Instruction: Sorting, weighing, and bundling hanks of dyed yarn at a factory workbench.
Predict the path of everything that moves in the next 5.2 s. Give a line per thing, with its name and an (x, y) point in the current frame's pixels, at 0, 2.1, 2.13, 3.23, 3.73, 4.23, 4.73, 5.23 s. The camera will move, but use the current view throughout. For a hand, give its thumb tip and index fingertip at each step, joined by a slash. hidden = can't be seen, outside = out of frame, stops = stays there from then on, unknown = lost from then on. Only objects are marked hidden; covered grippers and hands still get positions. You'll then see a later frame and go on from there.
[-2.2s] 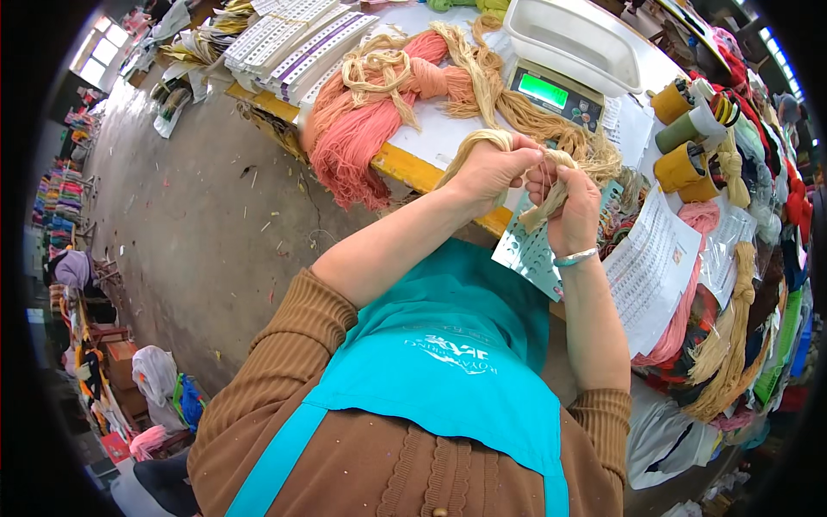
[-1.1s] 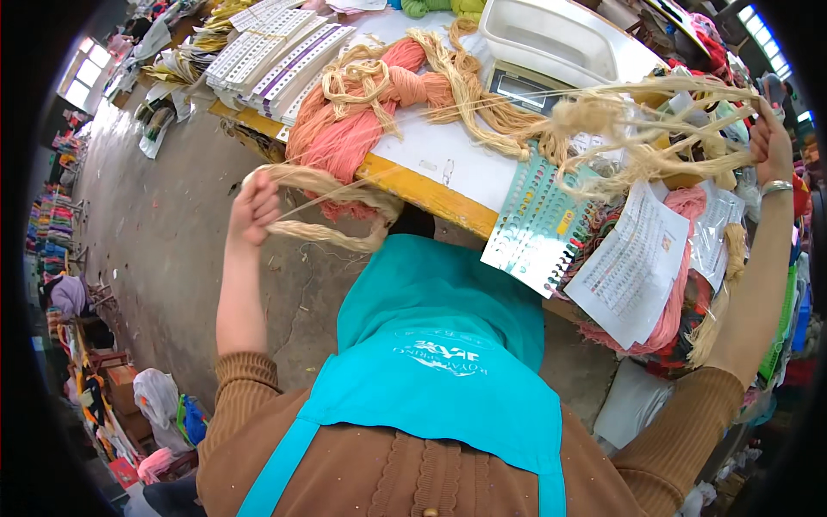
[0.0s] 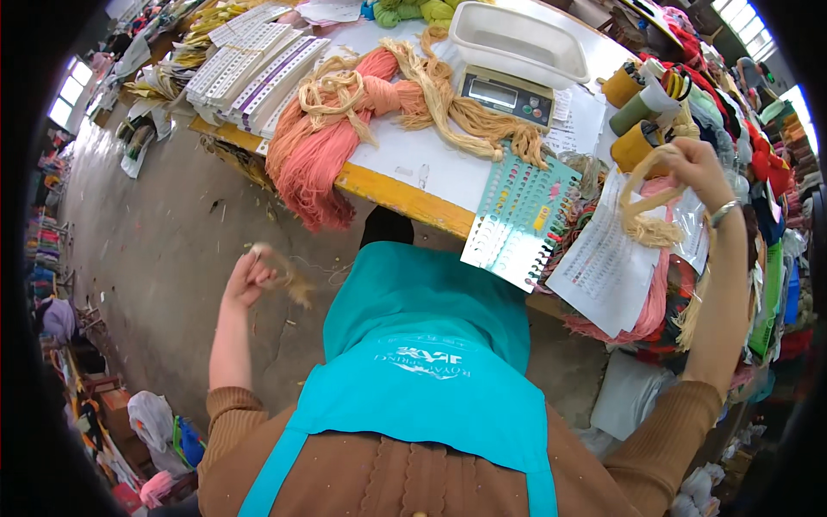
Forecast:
cream yarn hank: (640, 200) (605, 204) (603, 204) (611, 211) (608, 207) stops
cream yarn hank: (282, 271) (478, 165) (476, 165) (465, 166) (470, 166) (463, 168) (464, 167) (465, 214)
left hand: (255, 253)/(267, 251) (531, 179)/(528, 147) (532, 178)/(528, 145) (512, 172)/(507, 161) (520, 174)/(522, 168) (515, 178)/(518, 171) (513, 173)/(512, 170) (521, 173)/(521, 175)
right hand: (667, 156)/(672, 165) (523, 188)/(532, 135) (520, 184)/(529, 134) (543, 163)/(539, 162) (535, 161)/(532, 160) (522, 174)/(521, 168) (522, 172)/(524, 168) (530, 173)/(535, 172)

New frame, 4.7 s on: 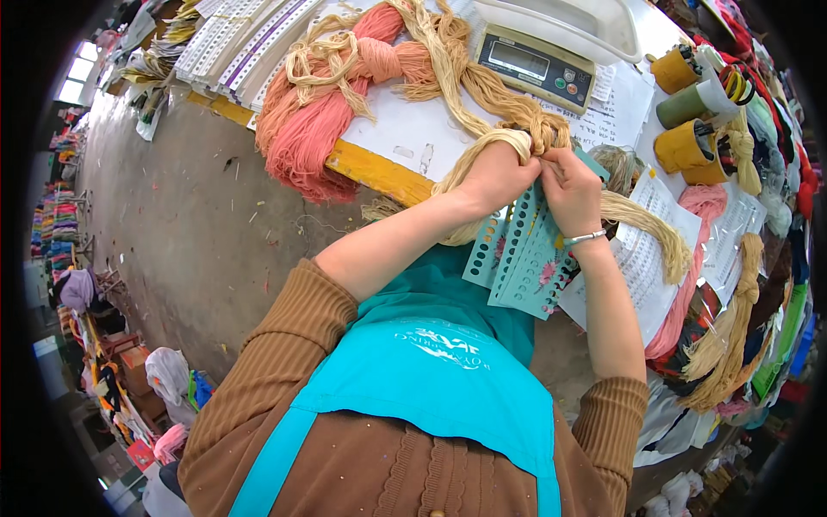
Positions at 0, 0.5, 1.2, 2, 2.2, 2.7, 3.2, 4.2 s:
cream yarn hank: (633, 213) (637, 215) (636, 217) (620, 217) (613, 214) (622, 217) (627, 219) (516, 154)
cream yarn hank: (476, 149) (471, 206) (472, 213) (448, 210) (457, 210) (459, 216) (465, 146) (438, 213)
left hand: (534, 160)/(533, 156) (543, 163)/(542, 166) (545, 165)/(546, 164) (512, 135)/(506, 146) (513, 138)/(505, 147) (504, 141)/(515, 153) (521, 167)/(537, 154) (455, 130)/(448, 139)
right hand: (544, 161)/(547, 156) (554, 163)/(560, 162) (550, 171)/(559, 128) (541, 168)/(553, 131) (523, 173)/(537, 138) (531, 163)/(538, 136) (513, 166)/(529, 133) (531, 144)/(535, 126)

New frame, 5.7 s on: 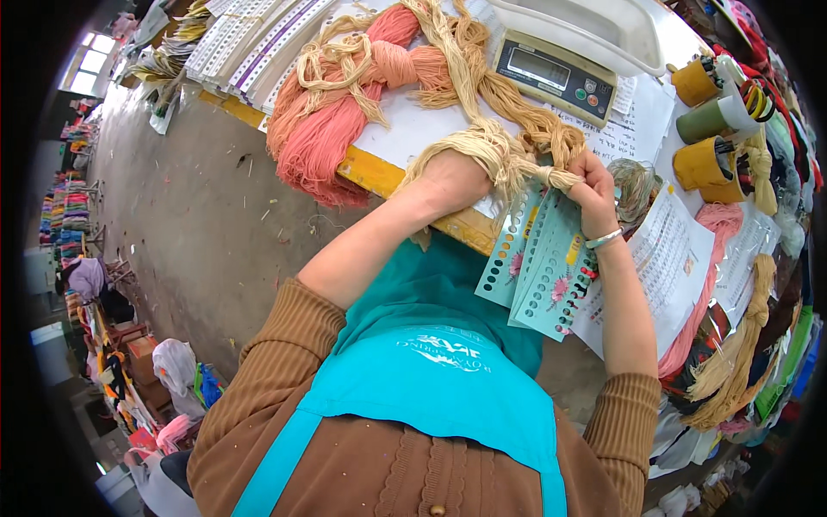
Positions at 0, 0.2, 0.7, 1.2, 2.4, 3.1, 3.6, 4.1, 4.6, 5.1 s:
cream yarn hank: (498, 153) (497, 155) (502, 153) (442, 141) (460, 73) (460, 73) (461, 68) (467, 73) stops
cream yarn hank: (424, 165) (422, 167) (428, 164) (394, 216) (332, 132) (440, 155) (435, 146) (446, 151) (445, 155) (436, 154)
left hand: (494, 166)/(497, 157) (501, 172)/(506, 161) (505, 165)/(515, 150) (429, 149)/(440, 137) outside (531, 168)/(530, 164) (515, 151)/(514, 144) (526, 164)/(527, 161) (526, 164)/(525, 158) (518, 158)/(519, 150)
right hand: (568, 181)/(576, 181) (568, 168)/(571, 165) (551, 180)/(555, 164) (552, 183)/(557, 173) (536, 170)/(551, 151) (551, 181)/(565, 156) (549, 177)/(558, 161) (551, 174)/(556, 168) (551, 173)/(556, 169) (556, 170)/(560, 170)

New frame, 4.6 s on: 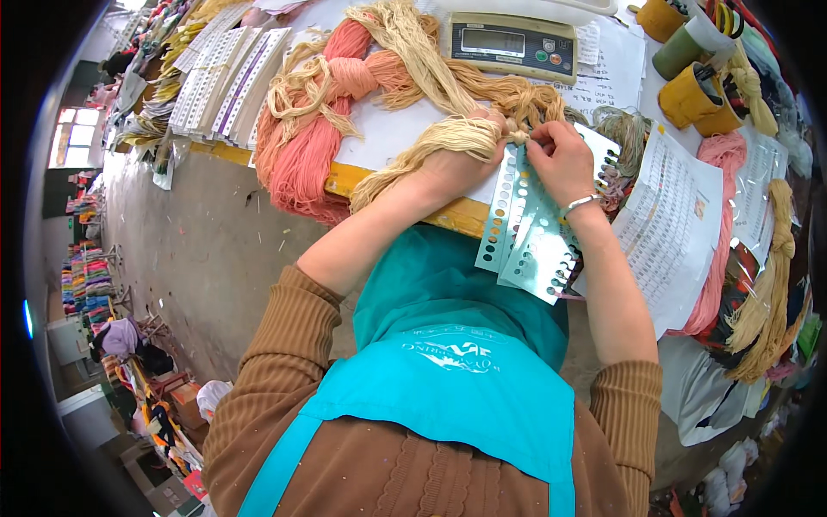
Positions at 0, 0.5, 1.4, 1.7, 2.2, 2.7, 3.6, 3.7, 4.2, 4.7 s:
cream yarn hank: (420, 150) (412, 151) (416, 154) (416, 156) (425, 152) (432, 153) stops
left hand: (503, 139)/(500, 134) (494, 136)/(493, 127) (504, 142)/(504, 133) (507, 139)/(508, 131) (509, 151)/(515, 141) (528, 133)/(533, 133) (536, 136)/(536, 133) (541, 136)/(538, 133) (536, 134)/(542, 126) (521, 119)/(534, 122)
right hand: (533, 143)/(538, 138) (538, 139)/(541, 138) (550, 140)/(551, 132) (541, 138)/(545, 130) (550, 128)/(552, 135) (591, 122)/(585, 122) (553, 135)/(553, 131) (552, 134)/(552, 130) (536, 156)/(549, 126) (559, 164)/(576, 110)

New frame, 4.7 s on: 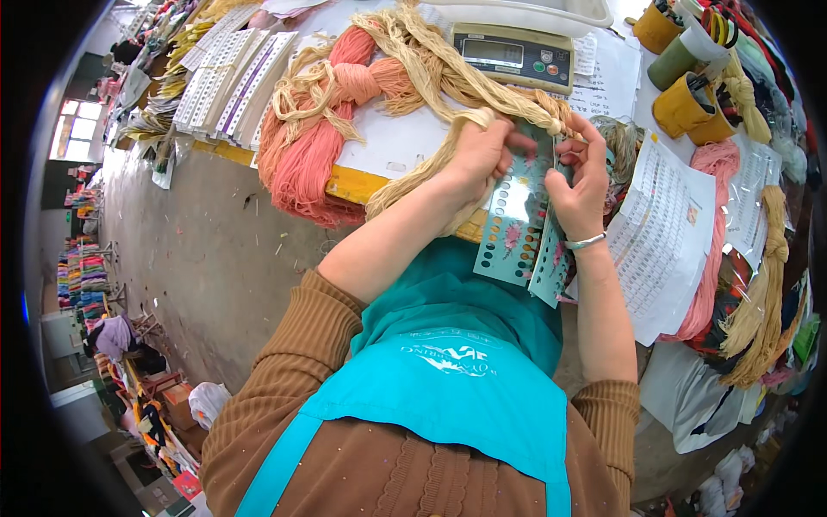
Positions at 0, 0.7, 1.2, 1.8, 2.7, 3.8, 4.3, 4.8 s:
cream yarn hank: (437, 160) (450, 158) (453, 157) (443, 169) (272, 239) (331, 210) (328, 215) (309, 233)
teal punched thread cards: (540, 233) (541, 234) (541, 234) (531, 233) (531, 211) stops
left hand: (519, 127)/(532, 130) (542, 135)/(549, 124) (544, 152)/(554, 133) (481, 95)/(484, 103) (247, 210)/(307, 183) (297, 192)/(345, 194) (297, 199)/(332, 192) (236, 246)/(242, 261)
right hand: (555, 171)/(572, 119) (555, 172)/(572, 121) (555, 171)/(572, 122) (525, 176)/(536, 126) (374, 206)/(366, 175) (341, 206)/(332, 190) (346, 193)/(339, 189) (356, 161)/(354, 180)

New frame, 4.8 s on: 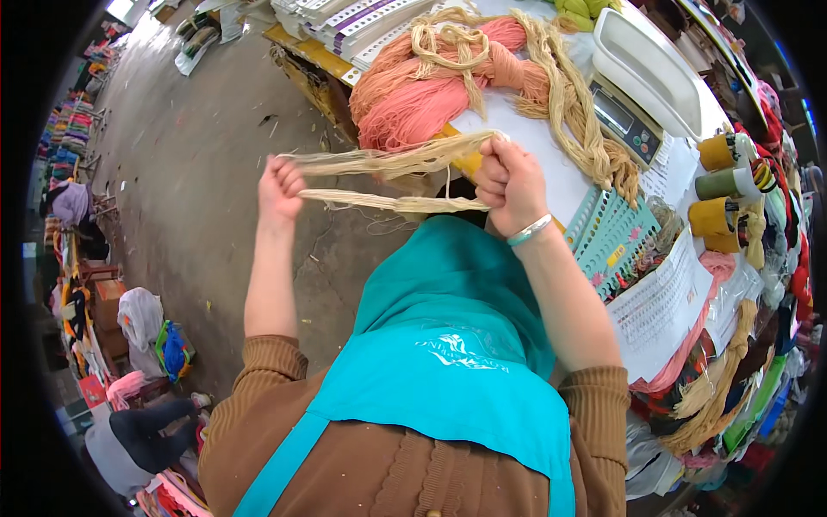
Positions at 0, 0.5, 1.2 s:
cream yarn hank: (388, 174) (299, 228) (270, 273)
cream yarn hank: hidden (489, 89) (614, 84)
left hand: (273, 153)/(275, 171) (226, 245)/(239, 247) (235, 285)/(233, 290)
right hand: (498, 135)/(490, 150) outside/(595, 14) outside

